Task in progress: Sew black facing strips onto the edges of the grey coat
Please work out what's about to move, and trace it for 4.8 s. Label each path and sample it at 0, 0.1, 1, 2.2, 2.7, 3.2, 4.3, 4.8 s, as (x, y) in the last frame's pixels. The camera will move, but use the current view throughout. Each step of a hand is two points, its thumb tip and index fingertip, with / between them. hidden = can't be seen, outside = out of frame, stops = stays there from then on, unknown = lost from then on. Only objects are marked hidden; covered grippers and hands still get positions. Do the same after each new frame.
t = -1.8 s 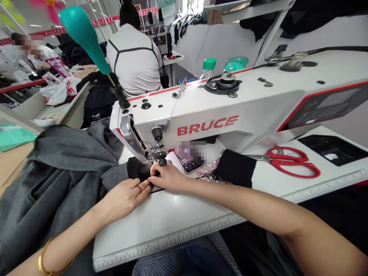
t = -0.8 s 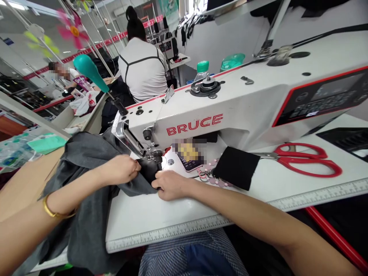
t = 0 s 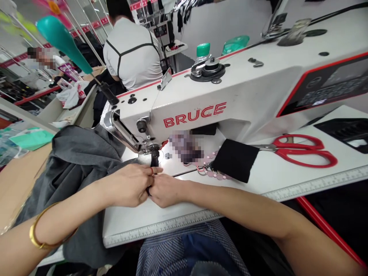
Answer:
black fabric cuff strip: (154, 161) (154, 163) (144, 164) (145, 166) (150, 165) (150, 161) stops
left hand: (151, 189)/(151, 188) (153, 192)/(146, 187) (141, 181)/(135, 179) (139, 158)/(142, 159) (151, 186)/(140, 183) (144, 178)/(140, 179) (146, 183)/(136, 178) (152, 178)/(141, 180)
right hand: (149, 196)/(152, 195) (151, 195)/(151, 195) (152, 171)/(146, 170) (149, 171)/(149, 170) (149, 187)/(150, 189) (152, 174)/(151, 176) (150, 183)/(153, 187) (151, 180)/(154, 181)

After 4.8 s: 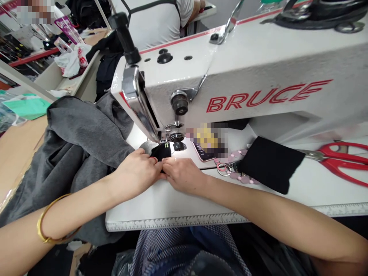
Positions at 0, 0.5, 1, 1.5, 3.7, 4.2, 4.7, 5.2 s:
grey coat: (78, 153) (73, 152) (79, 144) (77, 145) hidden hidden outside (35, 217)
left hand: (165, 172)/(152, 171) (160, 168)/(156, 163) (152, 166)/(163, 162) (156, 155)/(163, 152) unknown
right hand: (163, 172)/(164, 173) (166, 164)/(161, 162) (169, 170)/(164, 170) (174, 160)/(167, 158) (137, 224)/(140, 203) (149, 219)/(140, 211) (155, 224)/(155, 207) (170, 255)/(157, 247)

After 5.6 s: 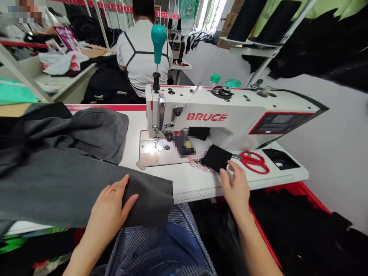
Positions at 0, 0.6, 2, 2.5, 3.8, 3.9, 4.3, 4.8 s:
grey coat: (66, 165) (97, 156) (65, 186) (65, 186) (71, 173) (70, 172) (77, 170) (75, 172)
black fabric cuff strip: (217, 158) (225, 159) (184, 221) (173, 257) (174, 219) (173, 219) (163, 242) (155, 260)
left hand: (133, 194)/(124, 174) (156, 181)/(155, 169) (185, 234)/(181, 217) (173, 239)/(175, 229) (168, 184)/(167, 182) (166, 190)/(167, 187) (153, 215)/(155, 221) (159, 216)/(162, 213)
right hand: (221, 172)/(225, 162) (226, 162)/(239, 153) (196, 226)/(190, 206) (191, 250)/(179, 242) (182, 210)/(175, 209) (178, 208)/(171, 206) (173, 227)/(164, 227) (163, 251)/(154, 254)

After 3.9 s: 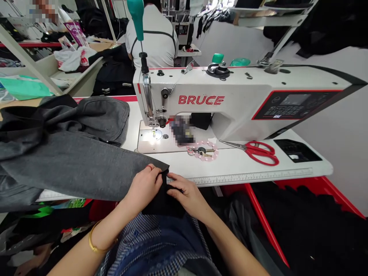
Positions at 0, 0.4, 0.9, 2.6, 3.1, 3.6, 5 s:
grey coat: (66, 150) (71, 148) (70, 150) (41, 155) (60, 150) (85, 130) (109, 120)
black fabric cuff strip: (164, 201) (150, 217) (140, 229) (121, 234) (131, 184) (137, 156) (148, 145)
left hand: (159, 174)/(161, 173) (141, 193)/(144, 200) (148, 195)/(151, 194) (118, 224)/(118, 224) unknown
right hand: (168, 191)/(162, 189) (160, 206)/(152, 205) (147, 224)/(140, 226) (121, 229)/(123, 214) (75, 233)/(88, 231) (145, 148)/(149, 153) (156, 149)/(155, 145)

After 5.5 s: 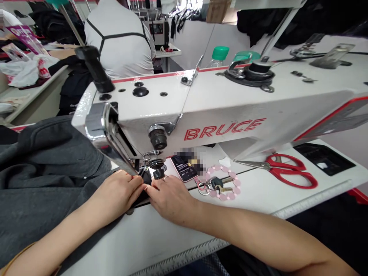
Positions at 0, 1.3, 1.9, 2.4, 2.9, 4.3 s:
grey coat: (49, 180) (26, 194) (31, 193) (32, 184) (11, 191) outside
black fabric cuff strip: (142, 188) (136, 193) (139, 195) (141, 192) (142, 184) (128, 184)
left hand: (141, 186)/(137, 190) (137, 185)/(141, 188) (139, 187)/(143, 187) (137, 185)/(140, 187) (139, 176)/(138, 180) (121, 216)/(120, 213)
right hand: (151, 192)/(152, 194) (157, 192)/(156, 198) (148, 189)/(155, 196) (150, 185)/(148, 187) (151, 183)/(150, 184) (135, 197)/(137, 194)

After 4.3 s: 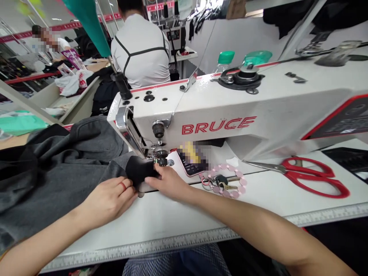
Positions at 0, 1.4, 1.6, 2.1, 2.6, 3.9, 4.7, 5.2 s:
grey coat: (63, 172) (70, 169) (69, 168) (68, 170) (67, 172) (64, 169) (70, 165) (63, 170)
black fabric cuff strip: (141, 170) (145, 171) (143, 170) (144, 169) (140, 172) (143, 171) (150, 173) (157, 171)
left hand: (135, 193)/(134, 192) (141, 174)/(143, 175) (139, 173)/(142, 171) (143, 174)/(142, 173) (132, 169)/(129, 180) (131, 174)/(130, 172) (139, 168)/(144, 170) (101, 195)/(110, 179)
right hand: (146, 181)/(148, 180) (161, 172)/(159, 166) (158, 169)/(158, 168) (148, 180)/(159, 185) (145, 185)/(159, 193) (156, 181)/(148, 176) (147, 202)/(153, 200) (141, 191)/(150, 200)

